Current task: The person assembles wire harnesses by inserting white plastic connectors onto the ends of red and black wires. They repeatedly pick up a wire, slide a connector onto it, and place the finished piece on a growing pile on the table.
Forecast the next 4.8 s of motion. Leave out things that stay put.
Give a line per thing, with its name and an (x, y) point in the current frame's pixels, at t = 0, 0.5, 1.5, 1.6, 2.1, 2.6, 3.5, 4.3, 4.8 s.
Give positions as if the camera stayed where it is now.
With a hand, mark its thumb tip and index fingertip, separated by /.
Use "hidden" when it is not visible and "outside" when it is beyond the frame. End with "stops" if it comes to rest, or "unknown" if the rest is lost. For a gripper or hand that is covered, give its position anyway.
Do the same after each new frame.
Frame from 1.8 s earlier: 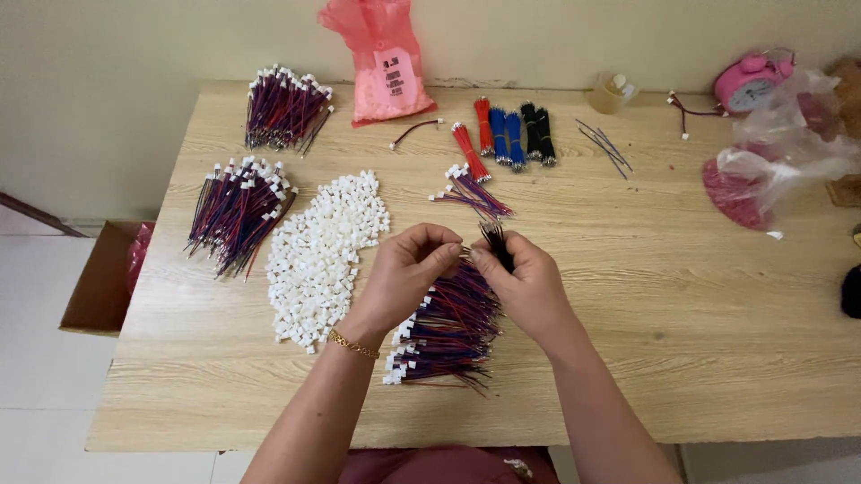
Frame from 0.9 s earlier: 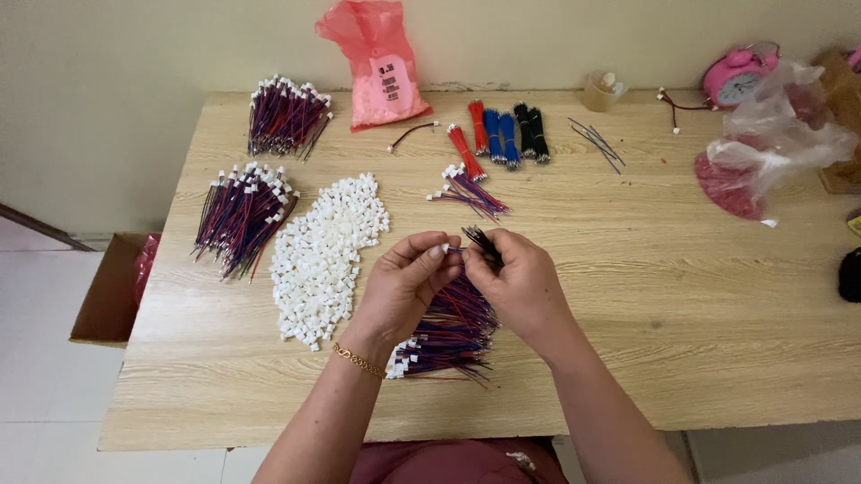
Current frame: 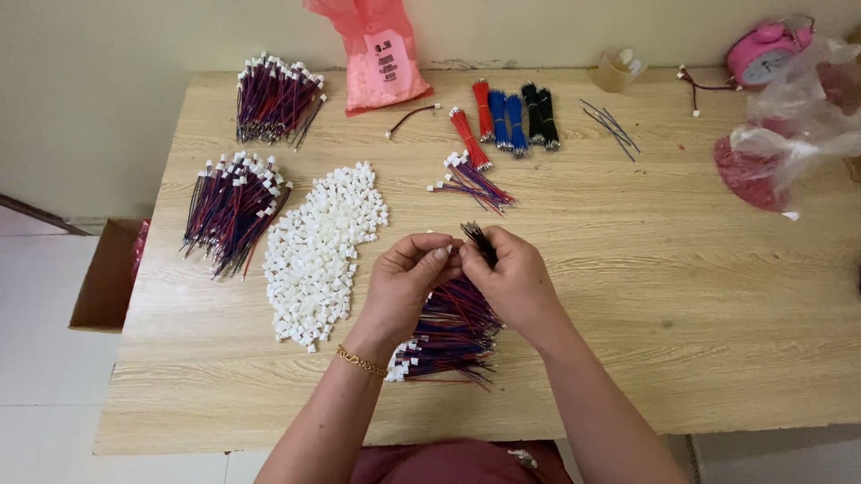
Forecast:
bundle of black wires: (482, 245) (474, 240) (514, 202) (508, 207) (493, 237) (495, 261) (494, 256) (502, 222) (525, 201)
wire harness with white connector: (456, 191) (456, 191) (456, 189) (455, 191) (457, 238) (462, 258) (464, 257) (472, 245) hidden
left hand: (444, 250)/(450, 240) (440, 246)/(447, 236) (432, 193)/(431, 190) (430, 194)/(430, 192) (447, 239)/(449, 220) (453, 254)/(454, 249) (443, 253)/(452, 241) (448, 243)/(454, 235) (444, 192)/(440, 177)
right hand: (462, 247)/(466, 253) (453, 243)/(452, 247) (506, 204)/(500, 209) (497, 209)/(494, 214) (469, 241)/(472, 237) (470, 266)/(470, 260) (475, 257)/(473, 260) (494, 225)/(486, 236) (520, 204)/(511, 212)

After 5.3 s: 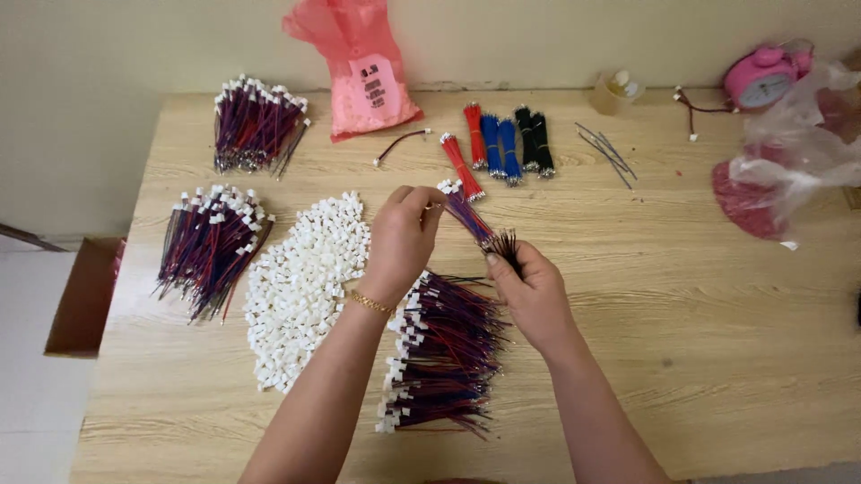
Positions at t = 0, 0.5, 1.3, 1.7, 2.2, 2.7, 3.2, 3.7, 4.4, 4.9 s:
bundle of black wires: (507, 253) (517, 313) (511, 344) (506, 335) (488, 321) (554, 257) (494, 251) (489, 292) (482, 334) (489, 333)
wire harness with white connector: (459, 219) (482, 297) (474, 319) (473, 315) (463, 305) (508, 314) hidden hidden hidden hidden
wire harness with white connector: hidden hidden hidden hidden hidden hidden (459, 219) (462, 275) (456, 300) (457, 303)
left hand: (443, 209)/(446, 202) (475, 296)/(475, 287) (451, 320)/(463, 304) (452, 320)/(462, 302) (450, 310)/(457, 300) (435, 221)/(430, 211) (443, 209)/(439, 201) (447, 284)/(453, 272) (444, 322)/(447, 316) (433, 320)/(446, 306)
right hand: (490, 255)/(491, 272) (491, 315)/(492, 303) (485, 345)/(486, 337) (483, 337)/(491, 331) (471, 326)/(473, 320) (542, 260)/(525, 267) (491, 253)/(484, 263) (471, 289)/(469, 291) (458, 338)/(454, 333) (463, 338)/(470, 328)

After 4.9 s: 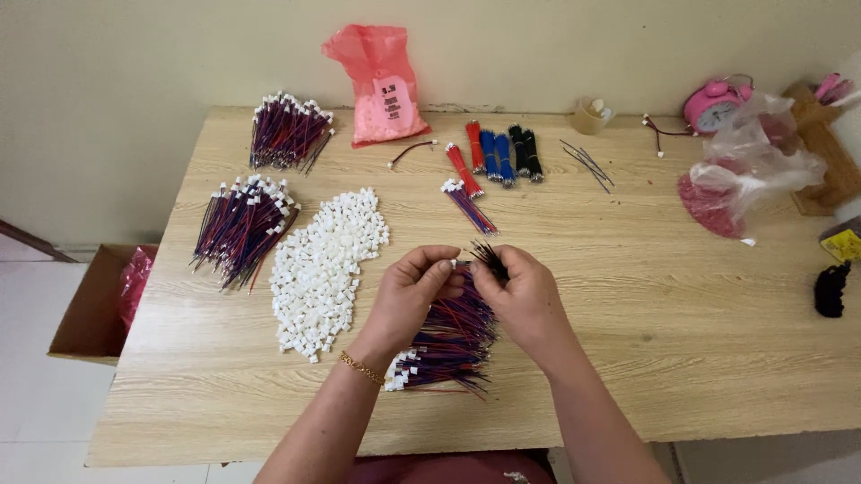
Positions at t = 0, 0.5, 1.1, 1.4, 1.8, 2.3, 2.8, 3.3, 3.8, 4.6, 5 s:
bundle of black wires: (492, 263) (488, 263) (479, 250) (540, 209) (527, 207) (507, 215) (489, 252) (485, 263) (474, 261) (467, 264) (513, 274)
wire harness with white connector: (463, 265) (461, 267) (459, 260) (507, 281) (507, 281) hidden hidden hidden hidden hidden hidden
wire harness with white connector: hidden hidden hidden hidden (465, 199) (464, 212) (459, 250) (455, 262) (453, 264) (448, 269) (452, 285)
left hand: (445, 263)/(456, 254) (447, 265)/(457, 258) (453, 255)/(460, 251) (430, 220)/(432, 213) (452, 194)/(456, 186) (447, 200)/(452, 190) (441, 249)/(449, 237) (437, 261)/(445, 248) (443, 264)/(449, 254) (436, 275)/(441, 267) (427, 284)/(433, 278)
right hand: (472, 266)/(477, 262) (473, 266)/(479, 262) (466, 250)/(472, 253) (526, 209)/(515, 213) (519, 210)/(512, 212) (487, 216)/(488, 212) (470, 254)/(471, 248) (467, 264)/(469, 267) (458, 263)/(464, 265) (458, 266)/(457, 263) (505, 291)/(514, 279)

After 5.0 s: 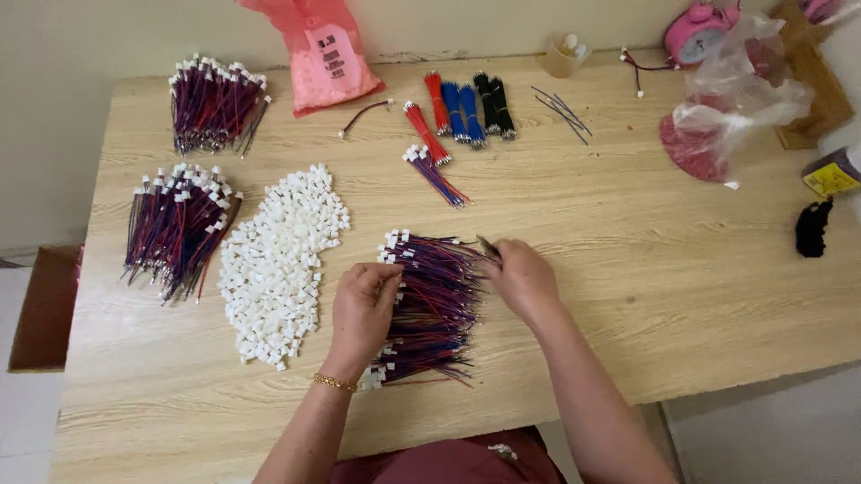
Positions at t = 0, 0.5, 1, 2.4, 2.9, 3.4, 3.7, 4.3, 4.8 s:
bundle of black wires: (491, 251) (505, 258) (465, 250) (467, 212) (458, 214) (455, 255) (453, 260) (453, 257) (446, 262)
small bunch of red and blue wires with white connectors: (436, 176) (436, 176) (436, 176) (424, 220) stops
wire harness with white connector: hidden hidden hidden hidden (426, 200) (427, 256) (426, 263) stops
left hand: (396, 276)/(402, 269) (447, 273)/(426, 238) (399, 215)/(405, 201) (404, 196)/(399, 197) (403, 202)/(408, 193) (417, 256)/(424, 250) (408, 258)/(423, 250) (402, 253)/(419, 249) (411, 261)/(422, 255)
right hand: (483, 271)/(492, 256) (494, 272)/(511, 269) (457, 270)/(465, 267) (462, 211)/(459, 215) (453, 219)/(449, 220) (430, 262)/(427, 254) (429, 269)/(430, 257) stops

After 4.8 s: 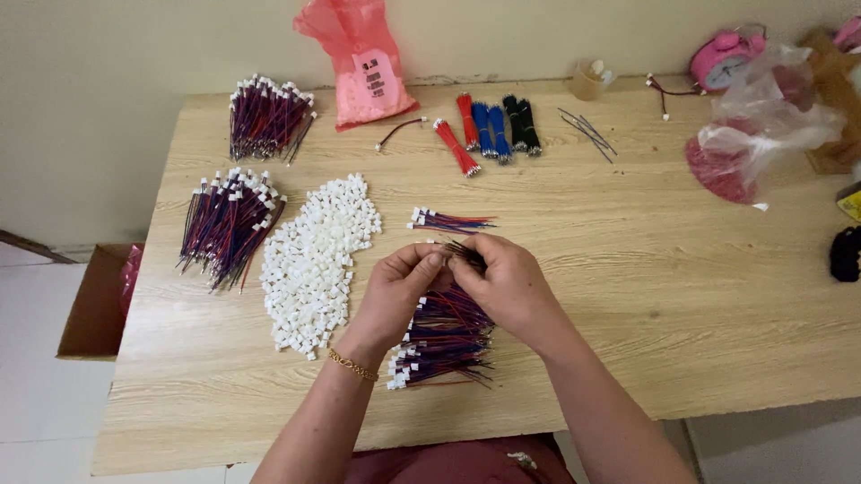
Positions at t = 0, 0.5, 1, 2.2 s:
bundle of black wires: (470, 257) (497, 226) (496, 214) (492, 242)
wire harness with white connector: hidden hidden (452, 215) (458, 243)
left hand: (436, 258)/(447, 254) (419, 256)/(421, 248) (439, 212)/(432, 199) (446, 249)/(452, 240)
right hand: (451, 260)/(455, 255) (487, 226)/(477, 234) (485, 217)/(484, 221) (469, 247)/(469, 243)

